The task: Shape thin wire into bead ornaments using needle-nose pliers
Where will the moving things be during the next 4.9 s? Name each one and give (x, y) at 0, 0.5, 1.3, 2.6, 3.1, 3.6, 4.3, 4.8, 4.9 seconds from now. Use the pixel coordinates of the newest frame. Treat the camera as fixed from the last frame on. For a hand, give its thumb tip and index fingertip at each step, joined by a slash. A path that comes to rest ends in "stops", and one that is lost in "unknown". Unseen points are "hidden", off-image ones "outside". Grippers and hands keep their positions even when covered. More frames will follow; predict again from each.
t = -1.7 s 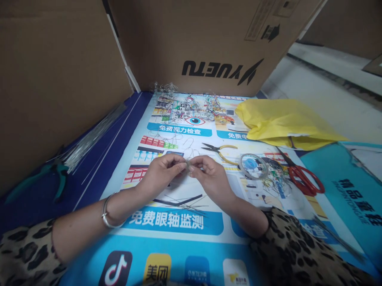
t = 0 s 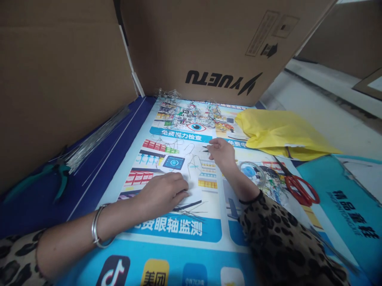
thin bent silver wire piece: (205, 145) (200, 146) (195, 153) (195, 153) (195, 153) hidden hidden hidden hidden
thin silver wire piece: hidden hidden hidden (186, 208) (186, 194) (185, 177) stops
left hand: (187, 193)/(185, 194) (188, 193)/(185, 194) (180, 215)/(178, 209) (180, 215)/(178, 220) (178, 203)/(177, 207) (173, 184)/(176, 186) (176, 189)/(177, 190) (177, 189)/(180, 186) (176, 189)/(180, 186)
right hand: (208, 146)/(209, 144) (204, 148)/(204, 146) (202, 161)/(201, 160) (202, 161)/(200, 161) (200, 165)/(198, 166) (191, 184)/(187, 187) (190, 190)/(187, 186) stops

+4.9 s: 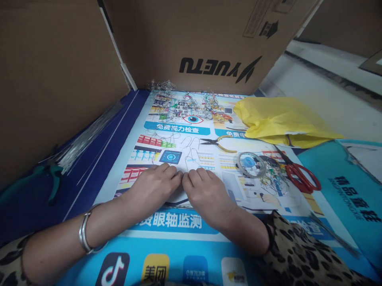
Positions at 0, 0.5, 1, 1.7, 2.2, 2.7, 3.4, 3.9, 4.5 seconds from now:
left hand: (174, 184)/(178, 181) (173, 185)/(177, 181) (172, 184)/(176, 182) (173, 181)/(179, 178) (172, 179)/(180, 177) (170, 176)/(180, 179) (175, 175)/(183, 176) stops
right hand: (189, 183)/(186, 180) (188, 184)/(184, 180) (189, 183)/(185, 178) (195, 179)/(186, 177) (195, 177)/(186, 176) (194, 176)/(185, 176) (193, 176)/(187, 176) (194, 179)/(187, 177) (192, 181)/(187, 178)

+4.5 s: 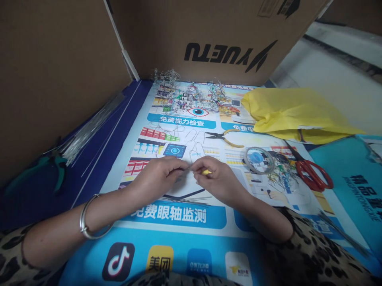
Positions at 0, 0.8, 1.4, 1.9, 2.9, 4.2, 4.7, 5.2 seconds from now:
left hand: (181, 171)/(190, 172) (180, 174)/(190, 170) (181, 176)/(191, 168) (192, 179)/(192, 177) (180, 168)/(190, 168) (181, 170)/(187, 168) (185, 173)/(188, 170) (190, 174)/(188, 174)

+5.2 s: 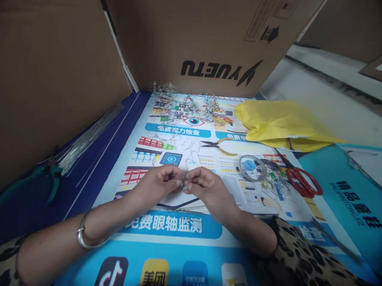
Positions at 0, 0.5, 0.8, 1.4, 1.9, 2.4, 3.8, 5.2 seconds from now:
thin silver wire piece: (184, 178) (185, 185) (185, 184) (186, 182) (205, 159) (196, 164) hidden hidden
left hand: (185, 183)/(184, 182) (187, 189)/(182, 191) (188, 189)/(182, 190) (188, 189)/(182, 190) (187, 192)/(187, 191) (186, 198)/(189, 199) (189, 201)/(191, 180) (186, 200)/(188, 182)
right hand: (186, 185)/(189, 179) (185, 190)/(189, 187) (186, 190)/(189, 185) (187, 190)/(189, 184) (210, 165)/(206, 160) (204, 169)/(202, 165) (185, 172)/(184, 151) (206, 185)/(198, 176)

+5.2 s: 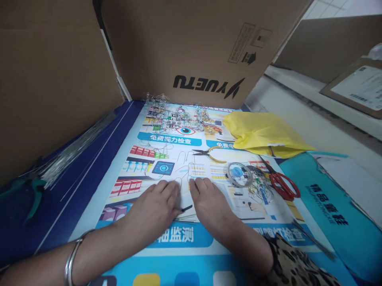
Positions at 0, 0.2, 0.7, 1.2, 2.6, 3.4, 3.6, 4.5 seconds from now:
left hand: (178, 209)/(180, 190) (177, 208)/(179, 188) (178, 208)/(179, 191) (178, 207)/(179, 188) (179, 169)/(184, 160) (174, 184)/(172, 186) (177, 180)/(174, 182) (181, 167)/(173, 170)
right hand: (197, 193)/(189, 184) (191, 189)/(188, 181) (178, 176)/(177, 163) (184, 169)/(182, 158) (206, 160)/(203, 152) (192, 182)/(193, 177) (194, 179)/(194, 172) (198, 171)/(197, 161)

